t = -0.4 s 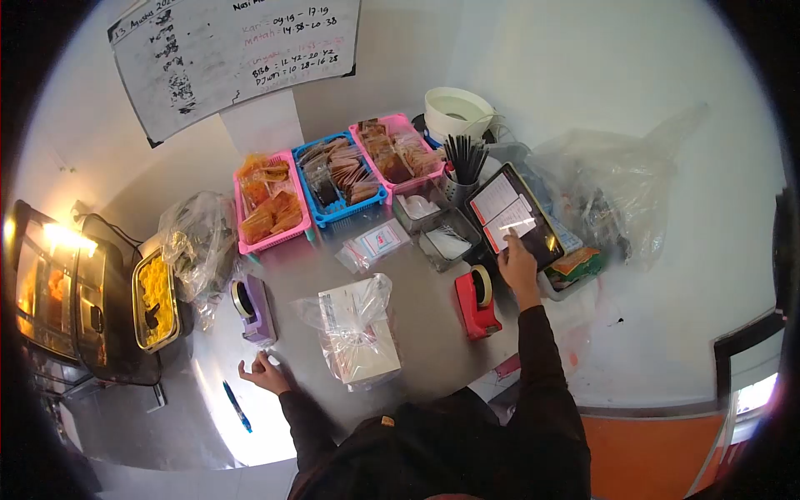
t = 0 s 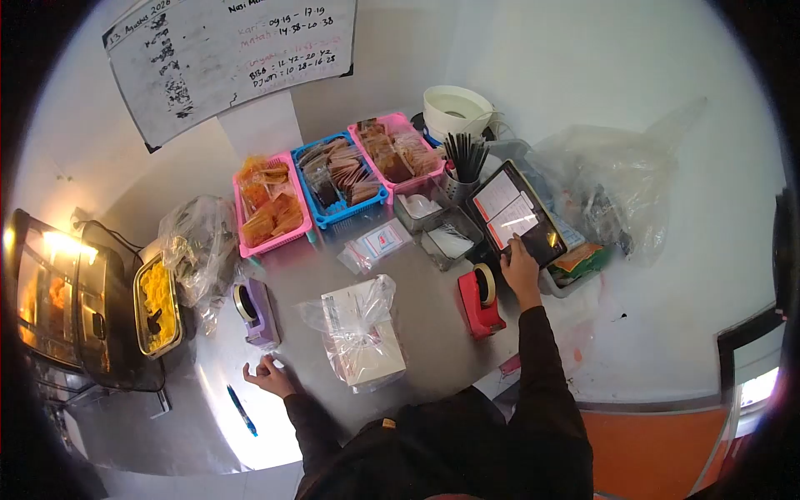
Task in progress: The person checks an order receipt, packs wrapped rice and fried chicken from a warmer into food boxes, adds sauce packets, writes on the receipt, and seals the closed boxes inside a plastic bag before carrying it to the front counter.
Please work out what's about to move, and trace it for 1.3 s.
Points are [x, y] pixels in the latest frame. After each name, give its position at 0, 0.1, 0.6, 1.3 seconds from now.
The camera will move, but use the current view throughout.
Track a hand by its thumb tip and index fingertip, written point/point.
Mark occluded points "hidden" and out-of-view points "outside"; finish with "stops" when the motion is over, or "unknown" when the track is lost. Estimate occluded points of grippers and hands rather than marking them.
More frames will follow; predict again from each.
right hand: [504, 257]/[511, 242] [503, 256]/[510, 241] [489, 255]/[497, 247] [350, 345]/[345, 330]

